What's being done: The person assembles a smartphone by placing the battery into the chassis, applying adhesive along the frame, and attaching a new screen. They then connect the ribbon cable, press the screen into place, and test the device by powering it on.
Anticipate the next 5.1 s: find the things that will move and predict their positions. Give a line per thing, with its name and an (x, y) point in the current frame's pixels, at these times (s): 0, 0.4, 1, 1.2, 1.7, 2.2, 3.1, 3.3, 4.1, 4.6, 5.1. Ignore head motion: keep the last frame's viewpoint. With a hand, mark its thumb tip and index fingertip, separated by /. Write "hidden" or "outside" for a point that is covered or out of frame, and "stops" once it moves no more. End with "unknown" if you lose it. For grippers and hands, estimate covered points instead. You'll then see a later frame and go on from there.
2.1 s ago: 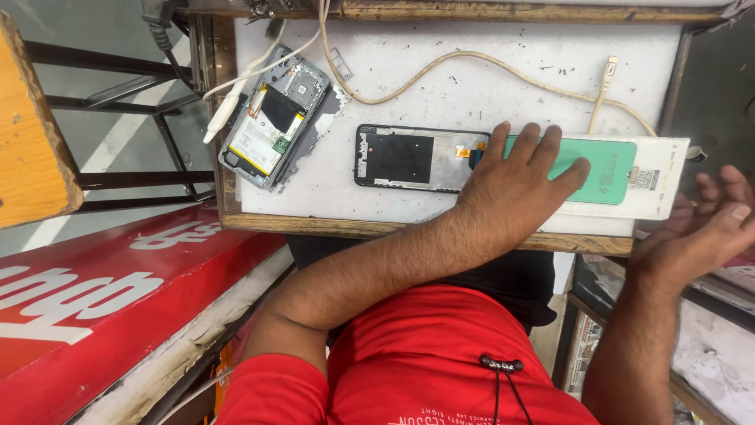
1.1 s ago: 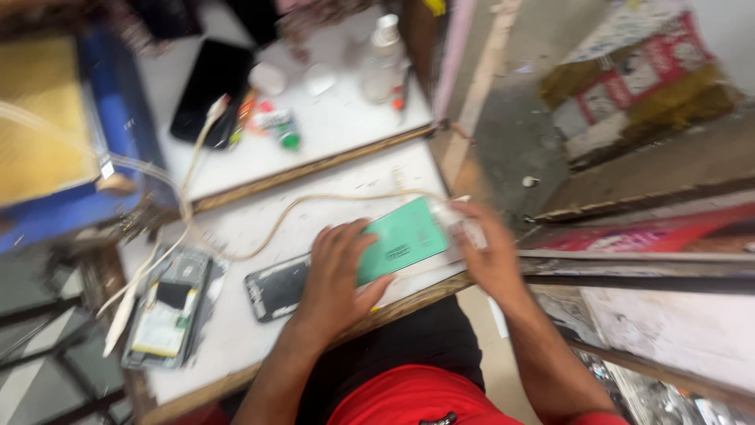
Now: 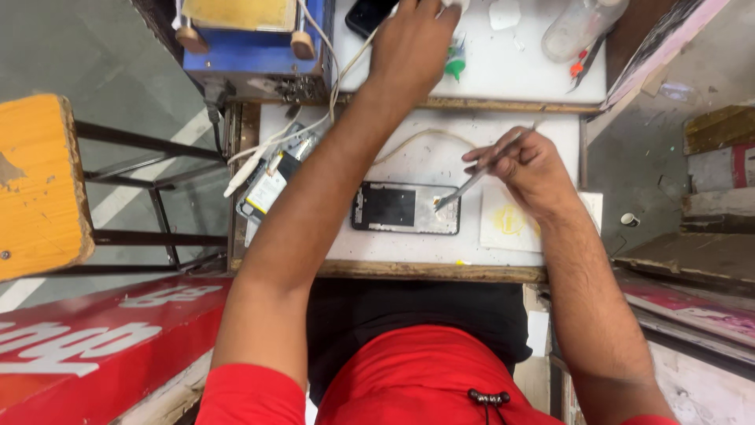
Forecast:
phone screen with green protective film: (484, 169) (492, 136) (452, 144) (454, 148) (449, 143) (454, 143) (449, 147) stops
glue tube with green nozzle: (454, 54) (435, 120) (397, 244) (410, 240) (450, 196) (451, 193) (451, 199) (450, 202) (447, 206) (448, 210) (448, 217)
right hand: (499, 164)/(497, 154) (502, 138)/(499, 127) (468, 138)/(461, 134) (475, 139)/(472, 140) (474, 128)/(467, 128) (479, 129)/(470, 124) (479, 133)/(466, 136) (480, 133)/(468, 137) (483, 136)/(468, 138) (483, 137)/(470, 139) (484, 139)/(474, 138)

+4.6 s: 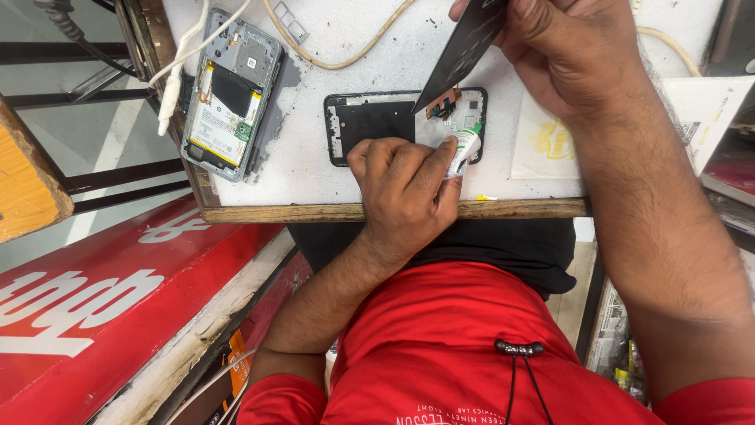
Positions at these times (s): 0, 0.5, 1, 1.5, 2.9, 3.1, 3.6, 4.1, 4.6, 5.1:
phone screen with green protective film: (466, 45) (468, 48) (469, 49) (469, 49) (466, 52) (466, 53) (470, 50) (466, 50) (473, 55) (502, 57)
glue tube with green nozzle: (464, 149) (466, 159) (467, 166) (465, 175) (456, 174) (459, 173) (465, 165) (462, 158) (394, 181) (396, 14)
left hand: (452, 167)/(452, 141) (456, 175)/(455, 152) (454, 187)/(454, 160) (457, 193)/(455, 167) (438, 187)/(441, 160) (437, 186)/(445, 160) (441, 179)/(448, 152) (440, 172)/(447, 147) (393, 188)/(384, 159) (397, 24)/(376, 4)
right hand: (529, 11)/(505, 16) (531, 15)/(512, 13) (537, 16)/(521, 9) (529, 11)/(523, 11) (533, 23)/(520, 19) (534, 18)/(517, 15) (535, 16)/(514, 11) (531, 17)/(511, 18) (533, 26)/(508, 28) (538, 37)/(520, 34)

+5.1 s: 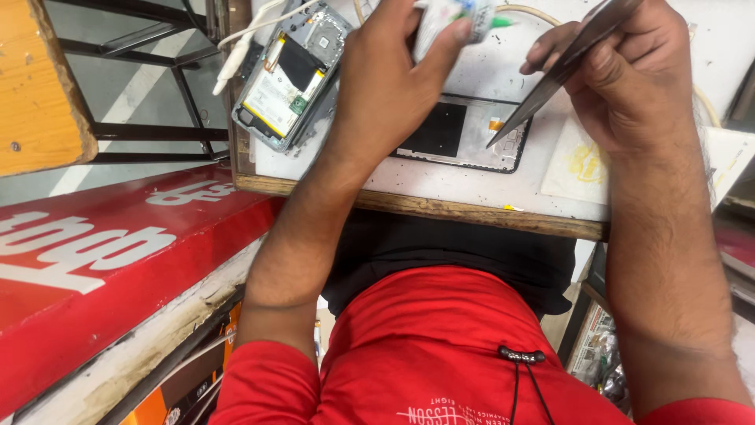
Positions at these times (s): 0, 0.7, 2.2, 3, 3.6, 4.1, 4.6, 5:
phone screen with green protective film: (559, 71) (537, 66) (567, 64) (642, 167) (604, 176) (595, 171) (594, 166) (595, 161)
glue tube with green nozzle: (460, 20) (473, 172) hidden hidden hidden hidden hidden hidden
left hand: (460, 29)/(442, 8) (467, 177)/(469, 157) (516, 29)/outside (581, 185)/(589, 175) (600, 208)/(584, 210) (590, 206)/(584, 195) (400, 167)/(391, 149) (373, 157)/(355, 128)
right hand: (598, 55)/(578, 52) (605, 50)/(583, 33) (599, 58)/(592, 38) (615, 196)/(679, 107) (646, 246)/outside (597, 230)/(643, 123) (620, 211)/(660, 127) (625, 221)/(668, 168)

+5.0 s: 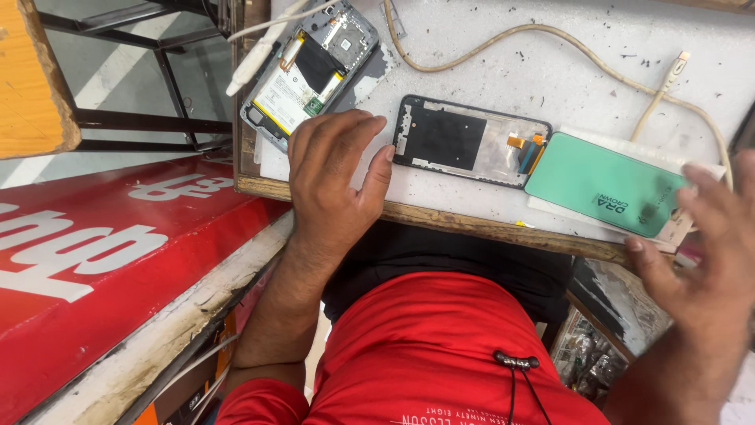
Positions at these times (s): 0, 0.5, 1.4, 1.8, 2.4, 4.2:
left hand: (393, 153)/(382, 120) (420, 169)/(446, 65) (411, 170)/(393, 66) (536, 413)/(604, 343) (569, 321)/(599, 292) unknown
right hand: (625, 234)/(675, 188) (488, 231)/(485, 201) (558, 219)/(609, 157) (653, 285)/(666, 214) (657, 287)/(632, 225) (570, 213)/(574, 202)

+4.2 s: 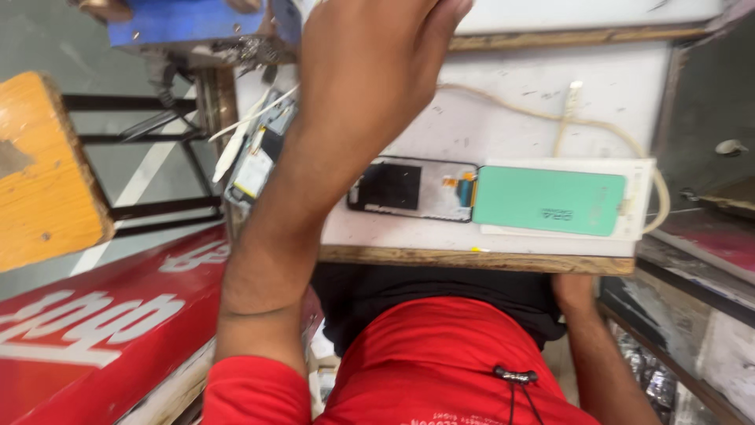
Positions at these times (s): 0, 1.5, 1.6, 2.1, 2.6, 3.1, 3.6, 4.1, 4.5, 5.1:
right hand: (563, 242)/(566, 230) (589, 209)/(586, 197) (614, 209)/(610, 197) (601, 246)/(592, 237) (459, 249)/(472, 213) (453, 247)/(473, 214) (453, 248)/(473, 215) (454, 251)/(472, 216) (456, 253)/(472, 216) (450, 248)/(472, 211)

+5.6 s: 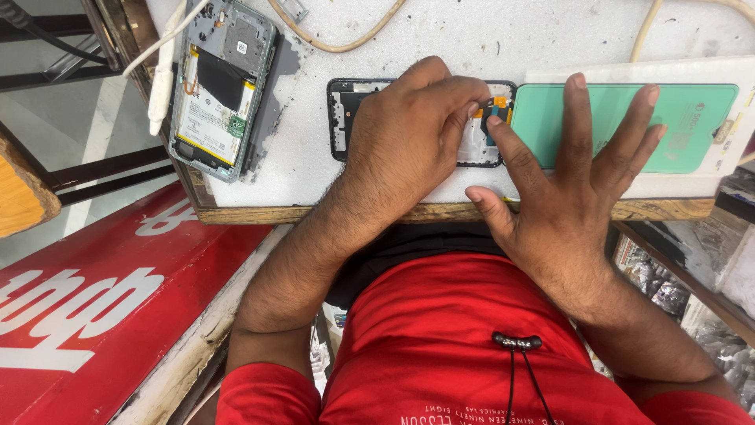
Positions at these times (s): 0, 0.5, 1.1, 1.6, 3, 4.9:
phone screen with green protective film: (619, 128) (618, 130) (617, 130) (618, 130) (590, 113) (590, 113)
left hand: (471, 105)/(478, 93) (473, 105)/(480, 98) (470, 106)/(477, 96) (473, 106)/(480, 100) (420, 255)/(434, 242) outside
right hand: (466, 192)/(495, 135) (469, 191)/(494, 137) (468, 191)/(494, 135) (468, 190)/(495, 135) (447, 258)/(454, 234) (498, 173)/(501, 145)

